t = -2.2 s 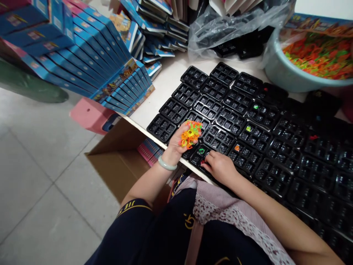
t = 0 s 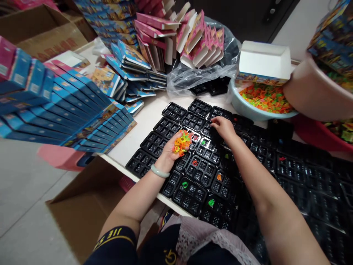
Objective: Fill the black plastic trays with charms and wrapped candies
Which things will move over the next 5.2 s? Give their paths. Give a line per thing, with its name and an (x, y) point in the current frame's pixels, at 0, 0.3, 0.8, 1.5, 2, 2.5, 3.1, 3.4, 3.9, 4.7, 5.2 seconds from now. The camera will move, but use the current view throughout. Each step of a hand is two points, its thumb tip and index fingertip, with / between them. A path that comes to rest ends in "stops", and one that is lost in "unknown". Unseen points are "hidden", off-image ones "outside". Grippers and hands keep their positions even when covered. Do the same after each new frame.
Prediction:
handful of colorful charms: (182, 143) (185, 139) (198, 131) (197, 121) (190, 121) (176, 120) (168, 131) (171, 139) (165, 156) (151, 169) (140, 177)
orange ring charm: hidden hidden hidden hidden hidden hidden hidden hidden hidden (177, 142) (163, 174)
left hand: (183, 134)/(185, 133) (186, 131)/(190, 129) (203, 120)/(204, 120) (202, 112)/(201, 113) (194, 110)/(194, 111) (178, 109)/(181, 110) (170, 120)/(173, 121) (174, 128)/(178, 128) (167, 146)/(173, 142) (152, 160)/(161, 154) (139, 169)/(149, 160)
right hand: (212, 125)/(210, 122) (207, 123)/(205, 121) (203, 120)/(203, 118) (209, 108)/(208, 107) (197, 110)/(197, 107) (195, 102)/(195, 99) (189, 120)/(186, 116) (177, 130)/(175, 126) (170, 142)/(171, 141) (175, 143)/(176, 143) (164, 175)/(162, 177)

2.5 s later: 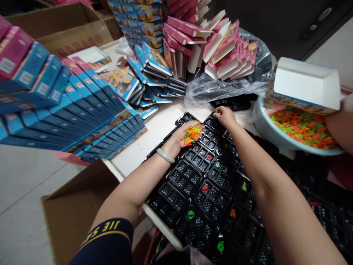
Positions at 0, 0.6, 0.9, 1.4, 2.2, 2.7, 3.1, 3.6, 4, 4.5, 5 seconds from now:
handful of colorful charms: (192, 134) (183, 146) (184, 156) (175, 174) (158, 190) (144, 198) (151, 203) (148, 197) (122, 196) (146, 184) (146, 175)
orange ring charm: hidden hidden hidden hidden (189, 160) (168, 196) (167, 194) (167, 190) stops
left hand: (197, 123)/(200, 124) (187, 135)/(189, 135) (190, 145)/(193, 144) (179, 164)/(185, 159) (161, 181)/(170, 171) (144, 188)/(156, 176) (155, 192)/(165, 182) (150, 185)/(159, 179) (122, 185)/(135, 175) (150, 171)/(159, 166) (150, 163)/(160, 158)
right hand: (214, 115)/(214, 111) (205, 134)/(202, 129) (192, 146)/(190, 141) (183, 160)/(183, 158) (188, 162)/(189, 161) (170, 198)/(167, 200) (164, 193)/(158, 185) (159, 180)/(157, 178) (146, 172)/(144, 173) (155, 165)/(155, 165) (155, 157)/(151, 152)

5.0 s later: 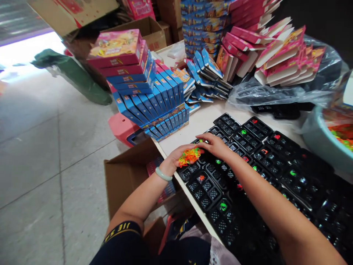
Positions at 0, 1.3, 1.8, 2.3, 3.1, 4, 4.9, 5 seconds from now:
handful of colorful charms: (189, 157) (205, 148) (288, 190) outside outside (335, 188) (334, 194) (336, 196)
left hand: (195, 147)/(202, 146) (211, 140)/(217, 139) unknown
right hand: (198, 144)/(195, 139) (226, 117)/(224, 113) (275, 184)/(277, 171) outside outside outside outside unknown

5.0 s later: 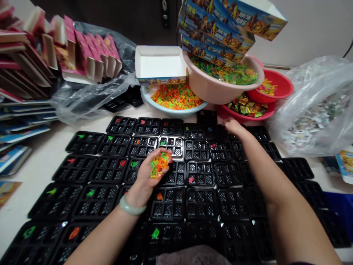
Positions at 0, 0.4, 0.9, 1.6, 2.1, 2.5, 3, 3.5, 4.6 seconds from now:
handful of colorful charms: (160, 164) (163, 170) (162, 171) (163, 173) (165, 173) (171, 176) (170, 189) (168, 190) (166, 202)
lime green charm: hidden hidden hidden hidden hidden hidden (229, 165) (192, 144) (192, 145)
left hand: (162, 152)/(164, 152) (166, 157)/(168, 156) (165, 159)/(167, 158) (166, 160)/(168, 159) (168, 161)/(170, 161) (175, 164)/(178, 164) (174, 174)/(176, 174) (171, 176)/(173, 176) (170, 185)/(173, 186)

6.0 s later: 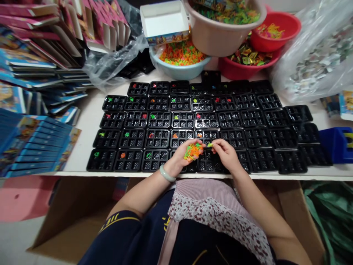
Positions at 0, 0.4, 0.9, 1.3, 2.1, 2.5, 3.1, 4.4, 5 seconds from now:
handful of colorful charms: (193, 152) (193, 151) (219, 148) (219, 142) (217, 138) (211, 131) (205, 129) (205, 132) (208, 127)
lime green charm: (210, 145) (201, 154) stops
orange charm: hidden hidden (231, 149) (232, 157) (227, 152) stops
red charm: hidden hidden hidden hidden (228, 135) (224, 133) hidden (225, 135) (224, 120)
left hand: (197, 141)/(200, 142) (197, 139)/(200, 141) (222, 138)/(227, 141) (225, 134)/(229, 137) (223, 130)/(226, 132) (215, 123)/(219, 125) (209, 120)/(213, 122) (208, 123)/(211, 125) (213, 118)/(216, 120)
right hand: (211, 146)/(208, 148) (205, 157)/(202, 149) (235, 149)/(231, 147) (236, 155)/(231, 155) (233, 135)/(231, 135) (227, 134)/(228, 135) (230, 131)/(229, 133) (227, 131)/(225, 133) (222, 114)/(219, 110)

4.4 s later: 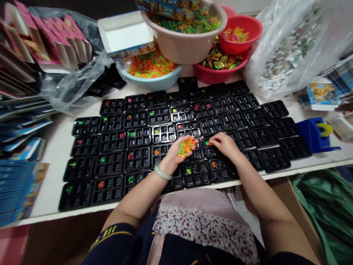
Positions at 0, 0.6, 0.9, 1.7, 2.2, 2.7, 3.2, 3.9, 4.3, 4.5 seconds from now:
handful of colorful charms: (187, 147) (190, 141) (207, 144) (216, 134) (222, 134) (219, 132) (211, 137) (211, 140) stops
red charm: (210, 144) (207, 129) (205, 122) stops
green charm: hidden hidden hidden hidden hidden (246, 128) (247, 136) (249, 154) stops
left hand: (189, 137)/(193, 139) (193, 131)/(197, 132) (214, 132)/(216, 135) (223, 124)/(227, 126) (230, 125)/(237, 125) (226, 122)/(234, 123) (218, 126)/(224, 128) (218, 130)/(224, 132) stops
right hand: (211, 141)/(210, 142) (202, 125)/(199, 121) (213, 135)/(209, 132) (233, 116)/(229, 113) (230, 130)/(228, 128) (245, 126)/(244, 123) (244, 140)/(242, 136) (267, 153)/(262, 152) (282, 150)/(277, 149) (274, 147)/(270, 147)

